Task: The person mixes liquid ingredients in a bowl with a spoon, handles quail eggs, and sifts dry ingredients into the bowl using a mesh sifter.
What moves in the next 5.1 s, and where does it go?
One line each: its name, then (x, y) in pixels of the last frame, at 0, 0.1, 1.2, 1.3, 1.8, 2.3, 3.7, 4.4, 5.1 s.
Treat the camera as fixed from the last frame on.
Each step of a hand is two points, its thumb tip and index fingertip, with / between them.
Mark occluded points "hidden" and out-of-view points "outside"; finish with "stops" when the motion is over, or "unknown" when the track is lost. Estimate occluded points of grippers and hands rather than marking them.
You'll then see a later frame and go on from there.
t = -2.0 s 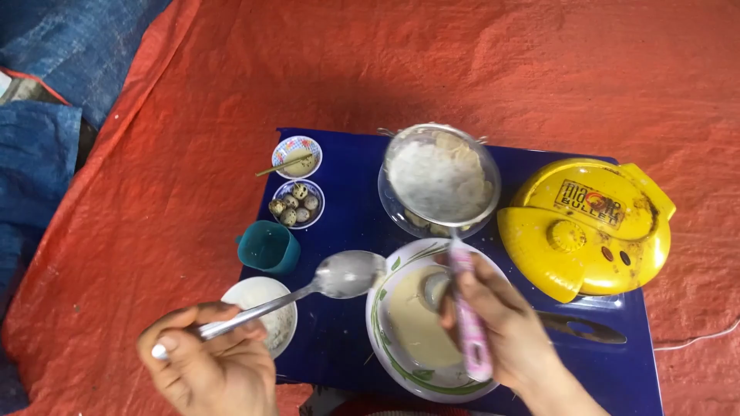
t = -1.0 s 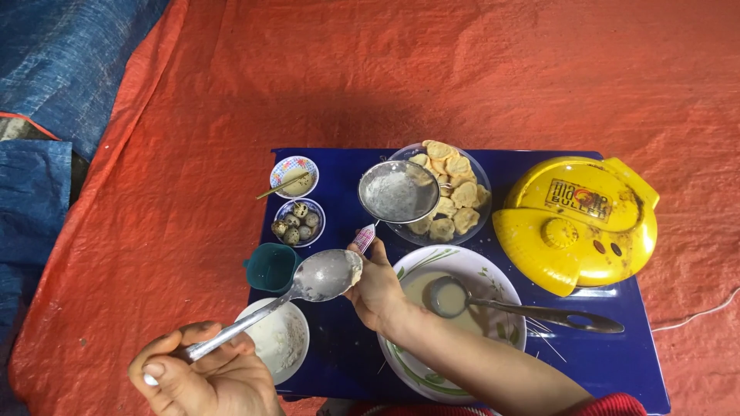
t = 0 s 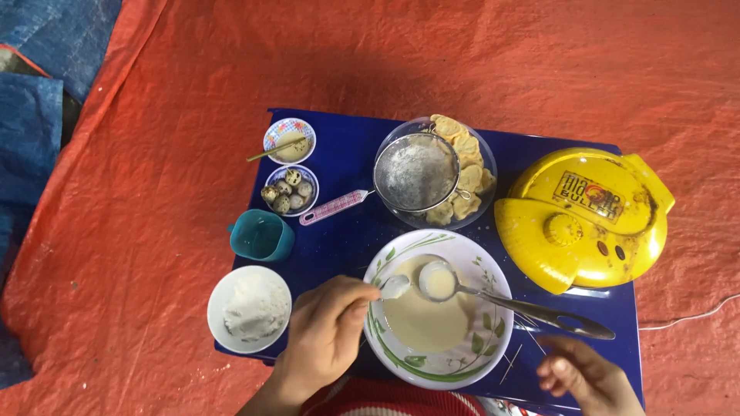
metal spoon: (386, 291) (393, 286) (378, 286) (376, 288) (376, 292) (370, 291) (383, 271) (380, 278) (383, 272)
metal ladle with dark handle: (497, 299) (496, 301) (473, 302) (472, 304) (492, 304) (482, 303) (449, 299) (437, 309) (449, 293)
left hand: (362, 304)/(376, 293) (380, 299)/(387, 292) (366, 290)/(372, 276) (361, 290)/(366, 276) (347, 270)/(354, 262) (340, 274)/(347, 263) (375, 291)/(381, 280) stops
right hand: (556, 363)/(539, 341) (558, 342)/(544, 331) (506, 299)/(504, 316) (505, 305)/(501, 324) (524, 298)/(521, 318) (517, 290)/(510, 309) (474, 286)/(473, 311) (459, 295)/(454, 315) (472, 272)/(470, 294)

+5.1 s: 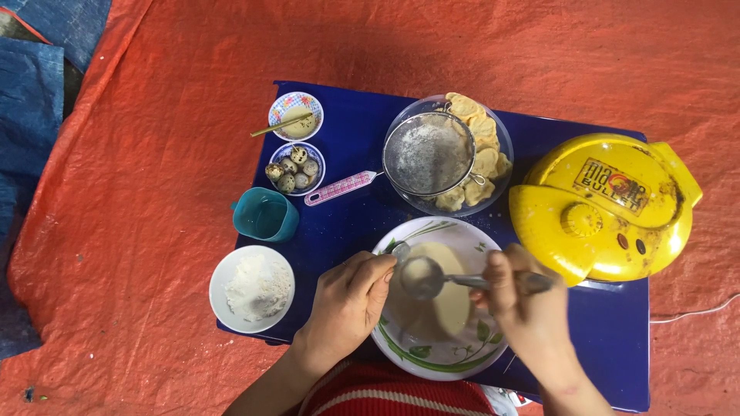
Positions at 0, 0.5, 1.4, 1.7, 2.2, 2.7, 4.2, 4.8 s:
metal ladle with dark handle: (462, 280) (508, 292) (487, 289) (480, 290) (485, 286) (474, 288) (479, 289) (484, 294)
left hand: (387, 272)/(390, 261) (387, 271)/(390, 261) (392, 274)/(396, 262) (393, 272)/(395, 262) (388, 283)/(391, 272) (374, 265)/(373, 262) (328, 234)/(340, 244) (316, 227)/(331, 240)
right hand: (490, 259)/(485, 281) (548, 265)/(536, 289) (529, 280)/(519, 297) (526, 283)/(504, 296) (517, 285)/(511, 305) (504, 286)/(503, 303) (520, 292)/(508, 304) (521, 297)/(513, 311)

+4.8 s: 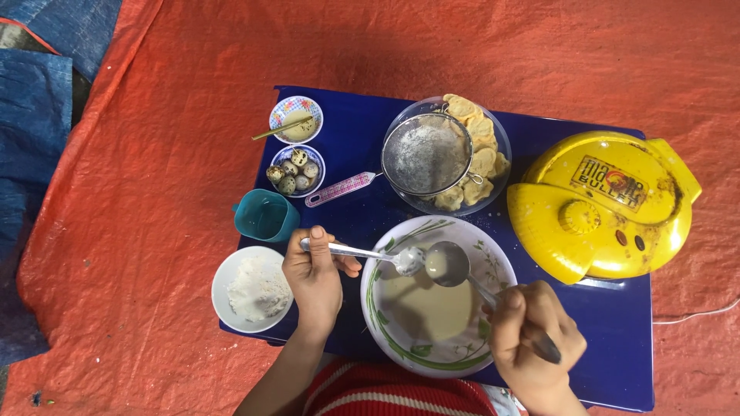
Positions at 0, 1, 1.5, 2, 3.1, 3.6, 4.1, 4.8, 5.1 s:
metal spoon: (383, 257) (388, 254) (392, 246) (397, 247) (401, 250) (400, 251) (404, 249) (397, 251) (397, 247)
metal ladle with dark handle: (482, 291) (479, 286) (474, 275) (507, 296) (453, 284) (501, 295) (446, 288) (455, 320) (455, 277)
left hand: (316, 228)/(331, 241) (362, 255)/(365, 254) (399, 285)/(395, 279) (397, 285)/(394, 284) (407, 288)/(389, 293) (399, 285)/(385, 289) (400, 281)/(391, 285) (384, 282)/(377, 284) (389, 283)/(379, 283)
right hand: (519, 293)/(511, 308) (522, 264)/(503, 287) (514, 255)/(503, 278) (552, 273)/(536, 298) (485, 264)/(480, 290) (529, 265)/(528, 303) (465, 285)/(464, 296) (474, 311)/(480, 323) (473, 282)/(480, 288)

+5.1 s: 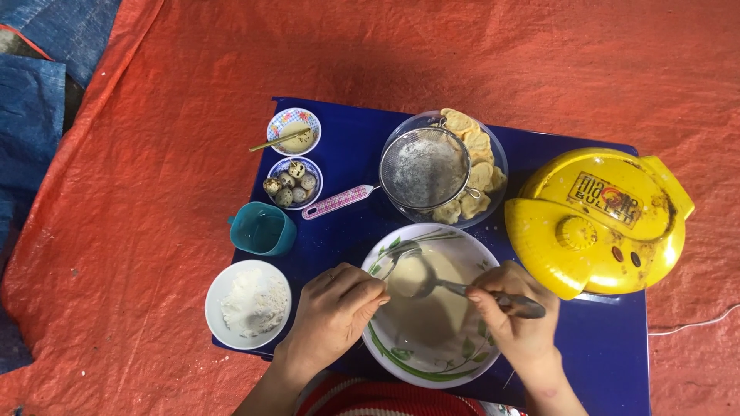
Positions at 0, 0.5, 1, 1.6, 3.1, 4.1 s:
metal spoon: (397, 257) (393, 259) (389, 265) (437, 288) (406, 283) (419, 279)
metal ladle with dark handle: (453, 287) (458, 326) (496, 297) (470, 331) (467, 271) (471, 272)
left hand: (389, 292)/(379, 292) (379, 292)/(377, 290) (376, 300)/(374, 295) (425, 315)/(427, 310) (389, 319)/(383, 315) (413, 325)/(405, 322)
right hand: (472, 292)/(478, 297) (472, 316)/(480, 329) (513, 291)/(516, 307) (494, 312)/(495, 340) (487, 278)/(490, 284) (488, 273)/(496, 287)

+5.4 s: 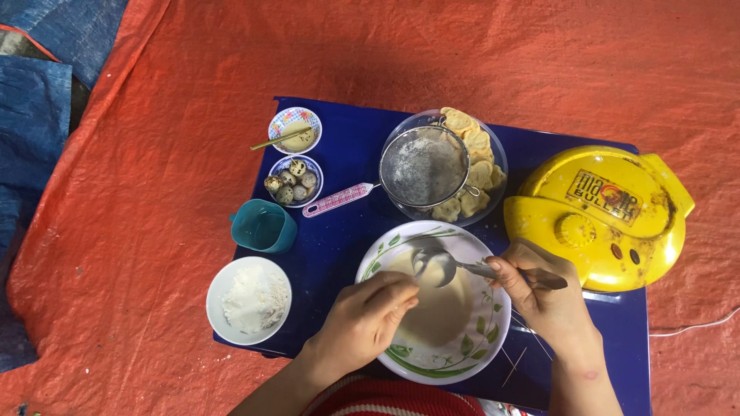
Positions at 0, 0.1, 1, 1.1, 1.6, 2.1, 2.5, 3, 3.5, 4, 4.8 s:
metal spoon: (419, 269) (431, 282) (402, 278) (388, 279) (383, 256) (389, 309) (362, 252) (373, 261) (373, 262) (386, 273) (405, 263)
metal ladle with dark handle: (474, 268) (474, 268) (466, 283) (469, 286) (476, 289) (479, 318) (458, 282) (472, 323) (458, 282) (483, 287) (478, 287)
left hand: (413, 299)/(413, 294) (413, 316)/(421, 312) (381, 319)/(385, 307) (368, 317)/(374, 306) (372, 296)/(377, 288) (357, 296)/(370, 300) (340, 300)/(350, 288) (366, 300)/(367, 293) (365, 299)/(368, 291) (346, 308)/(360, 301) (375, 320)/(379, 311)
right hand: (493, 264)/(492, 283) (495, 261)/(493, 282) (475, 337)/(486, 322) (475, 351)/(490, 331) (483, 343)/(491, 330) (516, 314)/(510, 329) (482, 284)/(484, 295) (495, 306)/(495, 333) (472, 291)/(477, 296) (508, 310)/(509, 311) (510, 354)/(515, 329)

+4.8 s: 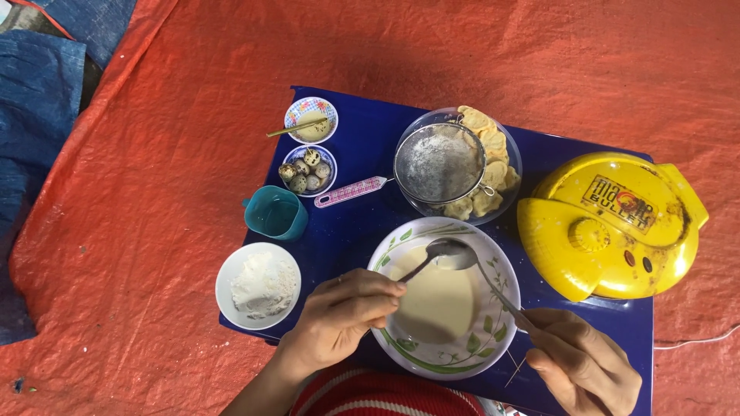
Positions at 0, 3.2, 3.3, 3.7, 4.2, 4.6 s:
metal spoon: (425, 262) (360, 313) (360, 313) hidden hidden hidden
metal ladle with dark handle: (497, 291) outside stops
speckled quail egg: (311, 157) (341, 165) (358, 183) (480, 303) (494, 278) (495, 279)
left hand: (392, 318)/(396, 309) (341, 173)/(369, 103) (380, 202)/(428, 152) (479, 283)/(554, 335) (466, 311)/(455, 278) (434, 311)/(443, 296)

